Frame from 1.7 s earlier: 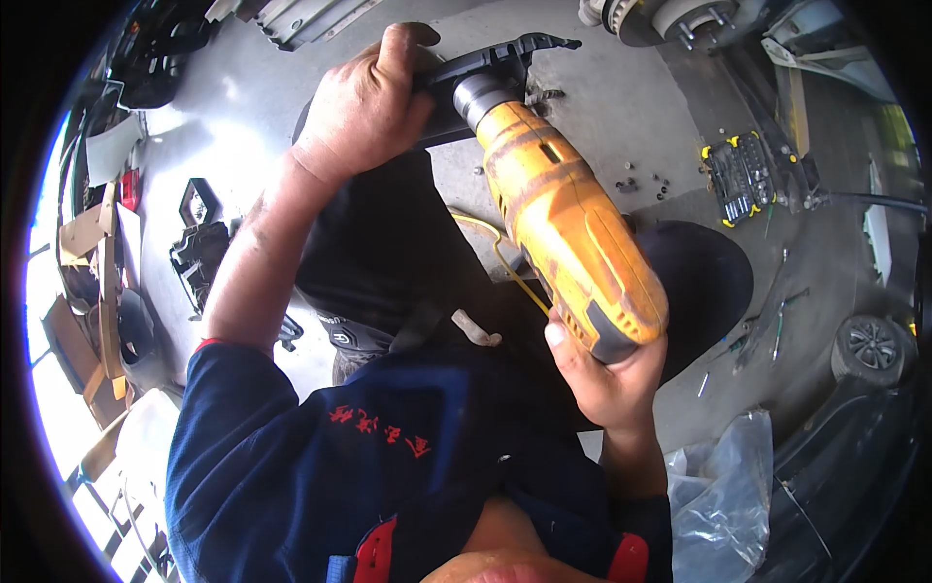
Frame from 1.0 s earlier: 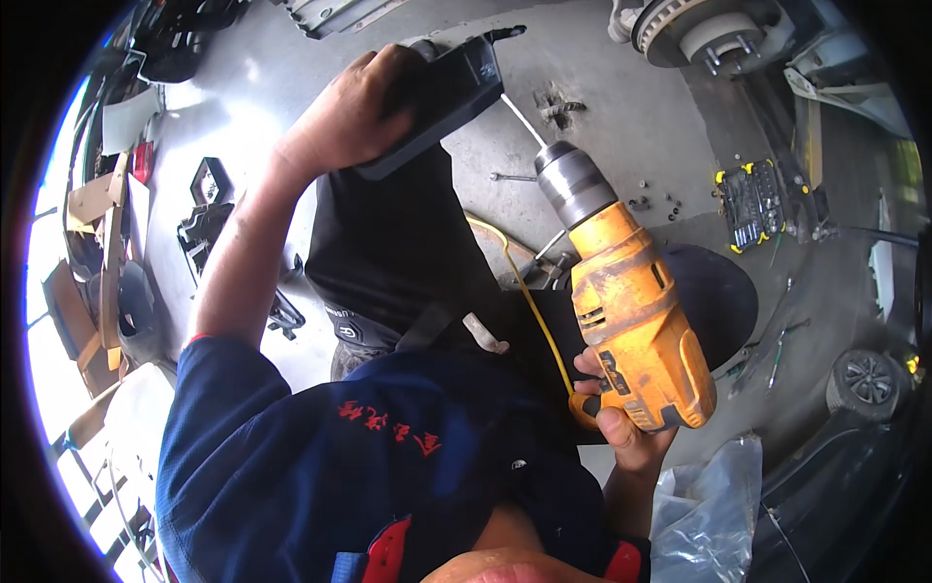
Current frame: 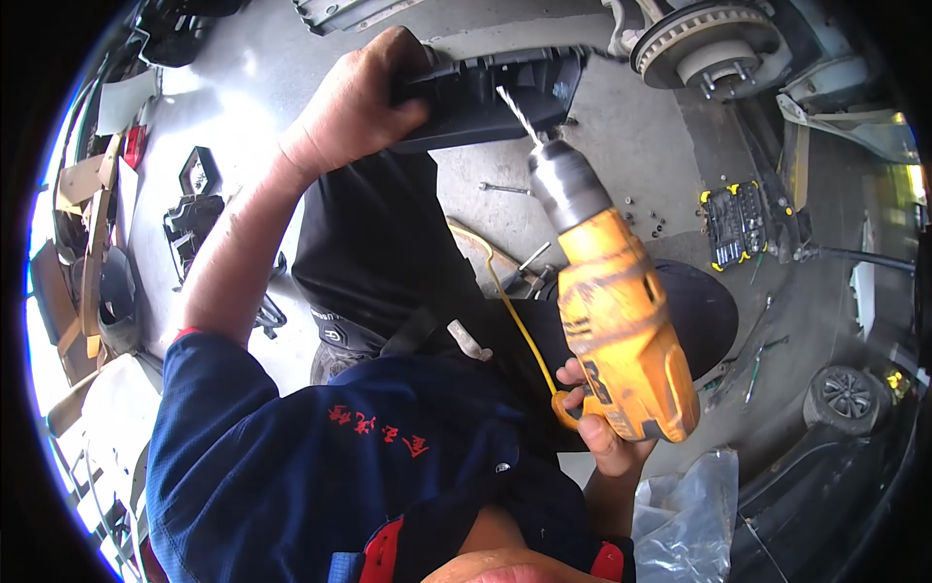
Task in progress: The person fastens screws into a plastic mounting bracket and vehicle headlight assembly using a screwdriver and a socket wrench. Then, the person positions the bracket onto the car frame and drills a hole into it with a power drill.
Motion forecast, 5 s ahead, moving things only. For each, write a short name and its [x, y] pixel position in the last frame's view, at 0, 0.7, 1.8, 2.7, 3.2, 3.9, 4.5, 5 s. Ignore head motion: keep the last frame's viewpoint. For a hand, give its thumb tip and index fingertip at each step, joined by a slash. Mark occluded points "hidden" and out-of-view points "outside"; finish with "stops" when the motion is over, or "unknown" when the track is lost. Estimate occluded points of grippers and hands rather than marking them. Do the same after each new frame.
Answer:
yellow corded power drill: [609, 291] [565, 263] [681, 240] [816, 69] [826, 64] [824, 67] [833, 63] [828, 60]
black plastic mounting bracket: [478, 99] [473, 104] [457, 65] [528, 153] [594, 170] [704, 242] [742, 237] [745, 240]
left hand: [414, 96]/[419, 62] [413, 93]/[407, 66] [391, 72]/[429, 35] [596, 74]/[630, 56] [710, 14]/[734, 60] outside/[737, 133] unknown
right hand: [583, 414]/[600, 360] [556, 386]/[574, 339] [639, 405]/[663, 300] [796, 344]/[814, 203] [806, 332]/[828, 205] [790, 309]/[825, 244] [798, 313]/[830, 258] [807, 313]/[828, 259]

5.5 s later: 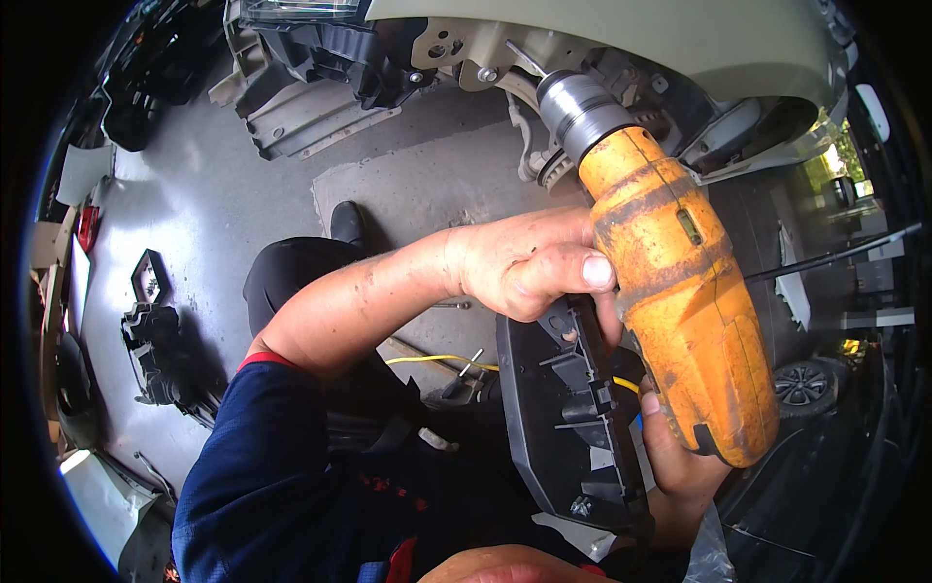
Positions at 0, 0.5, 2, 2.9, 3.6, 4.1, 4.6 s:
left hand: [632, 234]/[654, 301] [618, 267]/[642, 313] [620, 257]/[625, 328] [610, 268]/[622, 328] [610, 265]/[648, 311] [631, 273]/[649, 310] [622, 280]/[634, 319]

